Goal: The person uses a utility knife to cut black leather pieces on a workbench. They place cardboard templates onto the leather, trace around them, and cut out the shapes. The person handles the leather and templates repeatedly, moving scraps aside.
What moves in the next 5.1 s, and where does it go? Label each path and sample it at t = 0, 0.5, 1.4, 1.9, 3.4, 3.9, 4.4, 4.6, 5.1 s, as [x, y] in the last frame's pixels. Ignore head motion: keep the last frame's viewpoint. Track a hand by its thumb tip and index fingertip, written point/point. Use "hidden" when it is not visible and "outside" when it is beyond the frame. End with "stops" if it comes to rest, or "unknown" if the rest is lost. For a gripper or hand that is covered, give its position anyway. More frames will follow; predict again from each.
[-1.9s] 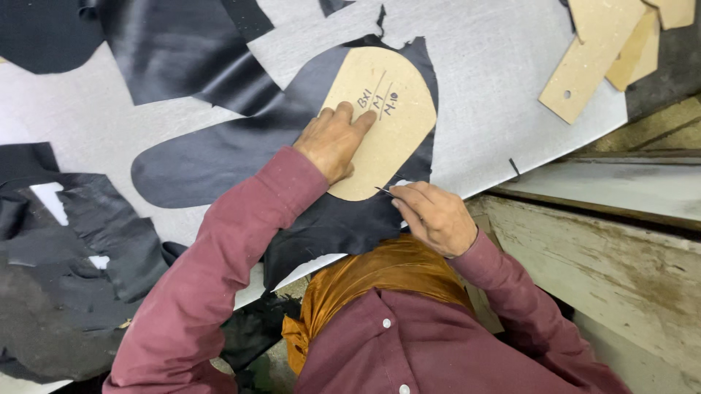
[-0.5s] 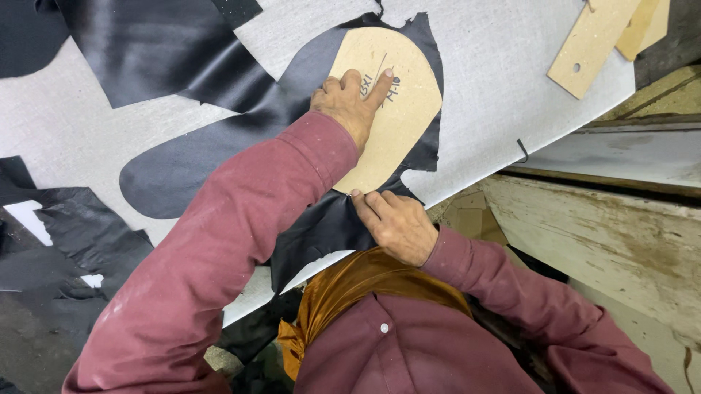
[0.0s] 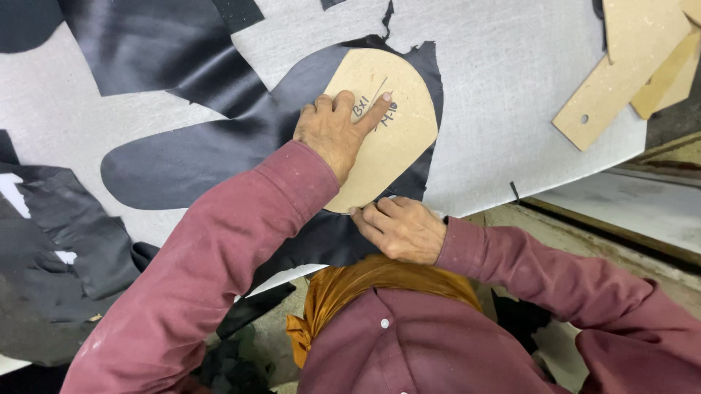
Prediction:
teal utility knife: [356, 212] [430, 166] [456, 99] [303, 111] [387, 15] outside [483, 122] [477, 137] [454, 39]
large irregular black leather sheet: [252, 137] [252, 137] [252, 137] [252, 137] [252, 137] [252, 137] [252, 137] [252, 137] [222, 107]
curved black leather scrap: hidden hidden hidden hidden hidden hidden [415, 73] [415, 73] [420, 17]
left hand: [338, 155]/[385, 97] [336, 147]/[375, 105] [373, 182]/[357, 137] [414, 211]/[358, 144] [415, 206]/[366, 141] [412, 209]/[362, 145] [208, 105]/[164, 77] [307, 149]/[278, 118] [305, 118]/[280, 88]
right hand: [376, 233]/[356, 209] [386, 208]/[369, 193] [429, 118]/[404, 113] [303, 155]/[286, 157] [355, 80]/[331, 74] [430, 9]/[412, 4] [472, 125]/[474, 109] [456, 134]/[465, 108] [433, 38]/[451, 5]

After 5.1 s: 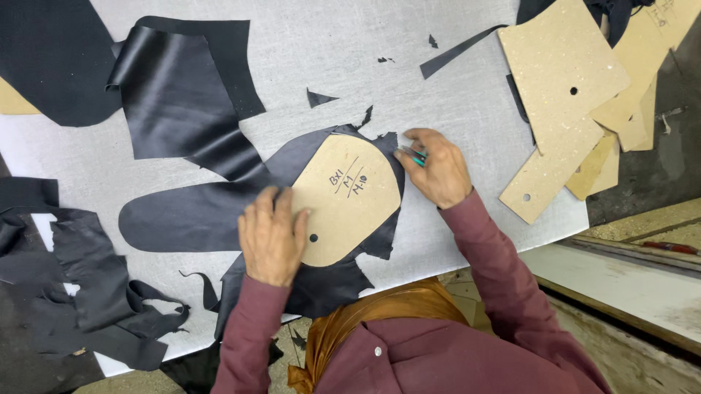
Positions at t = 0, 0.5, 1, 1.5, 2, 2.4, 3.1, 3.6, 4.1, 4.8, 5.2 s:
rounded cardboard template marked BX1: [344, 199] [344, 199] [344, 199] [340, 208] [338, 205] [342, 203] [347, 191] [415, 178] [471, 166] stops
teal utility knife: [415, 156] [414, 189] [440, 222] [384, 232] [334, 240] [337, 238] [396, 210] [493, 176] [414, 224] [432, 228] [381, 232]
large irregular black leather sheet: [241, 202] [221, 162] [204, 141] [254, 219] [249, 225] [197, 241] [178, 225] stops
rounded matte black leather cutout: [57, 60] [57, 60] [57, 60] [57, 60] [57, 60] [57, 60] [57, 60] [57, 60] [66, 62] [344, 188] [349, 241]
curved black leather scrap: [387, 143] [407, 169] [437, 208] [445, 210] stops
left hand: [305, 210]/[288, 188] [299, 184]/[278, 159] [240, 174]/[219, 174] [265, 224]/[248, 197] [260, 204]/[237, 190] [181, 210]/[158, 214] [330, 261]/[300, 231] [247, 221]/[229, 206] [92, 130]/[59, 108] [317, 236]/[316, 222] [305, 251]/[304, 221]
right hand: [401, 156]/[411, 136] [407, 184]/[413, 179] [439, 218]/[445, 215] [374, 225]/[381, 199] [313, 244]/[320, 203] [316, 243]/[323, 203] [374, 205]/[392, 176] [466, 174]/[471, 167] [399, 216]/[406, 198] [416, 213]/[426, 198] [361, 227]/[374, 194]

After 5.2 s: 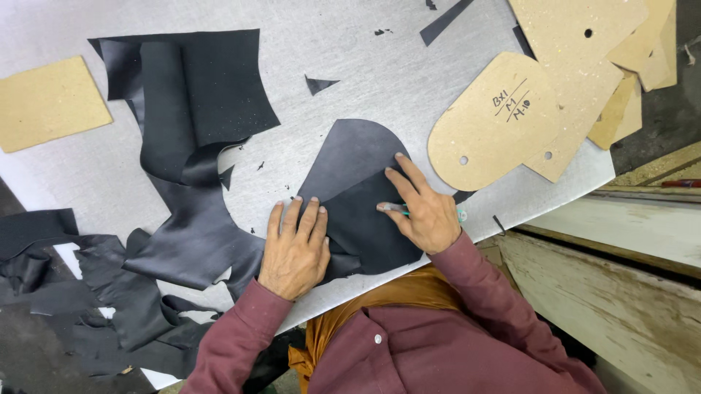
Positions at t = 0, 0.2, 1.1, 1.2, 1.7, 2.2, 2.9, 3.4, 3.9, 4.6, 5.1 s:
rounded cardboard template marked BX1: [493, 123] [493, 123] [493, 123] [493, 123] [493, 123] [493, 123] [493, 123] [493, 123] [459, 99] [469, 129] [571, 196]
teal utility knife: [403, 210] [382, 152] [386, 190] [398, 173] [390, 182] [367, 113] [359, 135] [353, 129] [448, 119] [544, 115] [579, 315]
large irregular black leather sheet: [199, 224] [199, 224] [211, 235] [209, 236] [199, 221] stops
rounded glossy black leather cutout: [350, 159] [350, 159] [350, 159] [318, 147] [339, 206] [265, 215] outside outside hidden hidden hidden
rounded matte black leather cutout: [370, 224] [355, 187] [341, 187] [342, 186] [340, 208] [261, 220] outside outside hidden hidden hidden
left hand: [327, 239]/[321, 208] [334, 237]/[316, 205] [332, 263]/[317, 253] [329, 260]/[315, 249] [323, 223]/[281, 185] [250, 205]/[258, 166] outside outside [295, 266]/[297, 255] [390, 344]/[383, 320] outside
right hand: [380, 207]/[390, 170] [361, 160]/[379, 115] [374, 173]/[379, 145] [385, 160]/[392, 133] [375, 182]/[382, 167] [336, 116]/[347, 105] [335, 131]/[346, 133] [333, 127]/[343, 129] [430, 111]/[446, 84] [509, 129]/[526, 118] [621, 267]/[610, 275]

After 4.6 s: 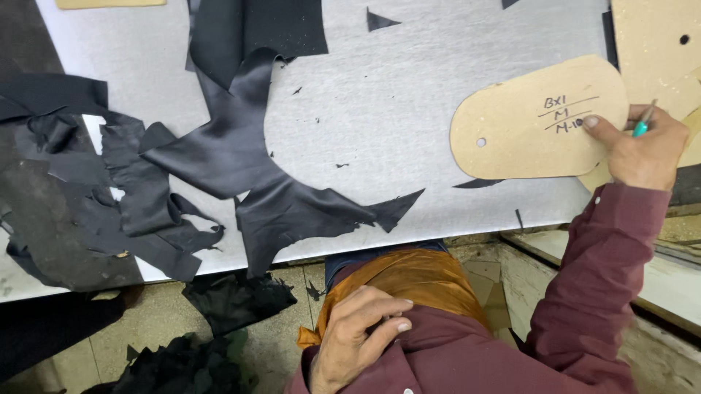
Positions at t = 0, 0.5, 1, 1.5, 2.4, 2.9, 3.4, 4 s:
rounded cardboard template marked BX1: [539, 118] [632, 218] [645, 323] [644, 358] [491, 343] [528, 303] hidden hidden
teal utility knife: [642, 125] [601, 342] outside outside [509, 382] [441, 357] [469, 312] [433, 227]
large irregular black leather sheet: [232, 148] [232, 148] [232, 148] [232, 148] [232, 148] [232, 148] [232, 148] [289, 162]
left hand: [410, 326]/[408, 302] outside outside outside [330, 279]/[335, 259] [268, 325]/[281, 314] [365, 374]/[376, 357] [318, 292]/[312, 273]
right hand: [593, 131]/[618, 123] [668, 310]/[652, 314] outside outside [507, 368]/[509, 369] [458, 313]/[457, 309] [456, 298]/[465, 284] [413, 218]/[418, 212]

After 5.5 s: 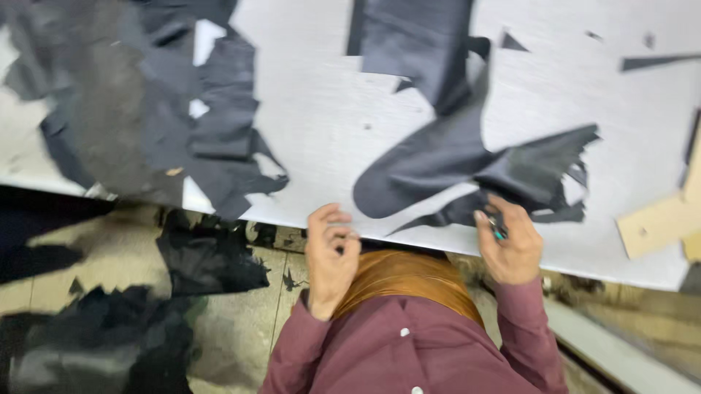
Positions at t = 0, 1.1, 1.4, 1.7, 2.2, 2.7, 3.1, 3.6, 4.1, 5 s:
teal utility knife: [496, 229] [505, 265] [555, 289] [639, 247] [660, 271] [571, 194] [491, 125] [558, 243] [510, 243] [506, 215]
large irregular black leather sheet: [451, 148] [471, 151] [477, 150] [480, 153] [453, 148] [453, 148] [453, 148] [453, 148] [485, 158] [490, 150]
long rectangular cardboard template with hole: [655, 224] [655, 224] [655, 224] [673, 222] [660, 218] [566, 194] [424, 183] [406, 177] [412, 173] [420, 174]
left hand: [353, 238]/[336, 208] [477, 222]/[492, 154] [474, 223]/[481, 158] [457, 211]/[445, 147] [428, 273]/[413, 218] [399, 252]/[380, 217] [368, 250]/[349, 231] [382, 220]/[360, 180] [395, 216]/[386, 174] [395, 221]/[385, 175]
right hand: [481, 216]/[493, 200] [503, 247]/[527, 230] [559, 270]/[578, 267] [613, 229]/[640, 255] [634, 247]/[663, 250] [546, 200]/[554, 188] [459, 146]/[454, 136] [537, 218]/[554, 206] [495, 233]/[514, 212] [502, 202]/[503, 184]

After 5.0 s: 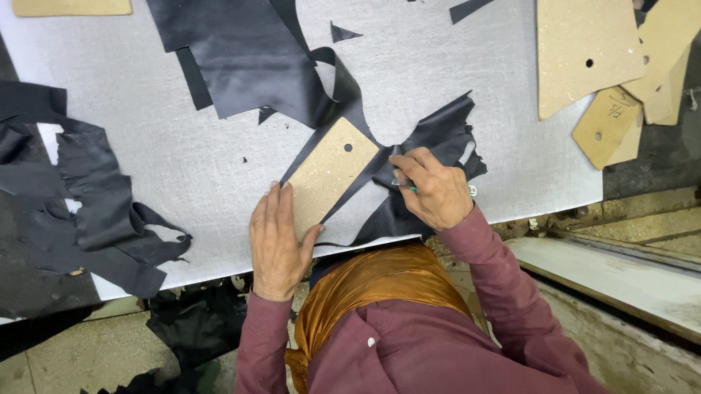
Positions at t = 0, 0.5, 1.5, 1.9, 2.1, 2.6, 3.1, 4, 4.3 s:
teal utility knife: [409, 187] [395, 172] [397, 164] [360, 194] [349, 196] [426, 105] [334, 121] [320, 162] [322, 160]
large irregular black leather sheet: [367, 131] [364, 151] [373, 160] stops
long rectangular cardboard template with hole: [331, 173] [309, 185] [313, 182] [313, 167] stops
left hand: [315, 229]/[282, 190] [303, 250]/[265, 222] [306, 248]/[282, 222] [290, 201]/[316, 175] [297, 196]/[325, 163] [290, 195]/[323, 161] [294, 202]/[322, 160] [374, 243]/[333, 206] [380, 246]/[331, 205]
right hand: [401, 176]/[394, 159] [389, 166]/[374, 150] [398, 175]/[387, 145] [330, 236]/[311, 229] [319, 242]/[301, 235] [388, 146]/[373, 143] [347, 132]/[343, 118] [285, 205]/[267, 200] [292, 203]/[273, 195]

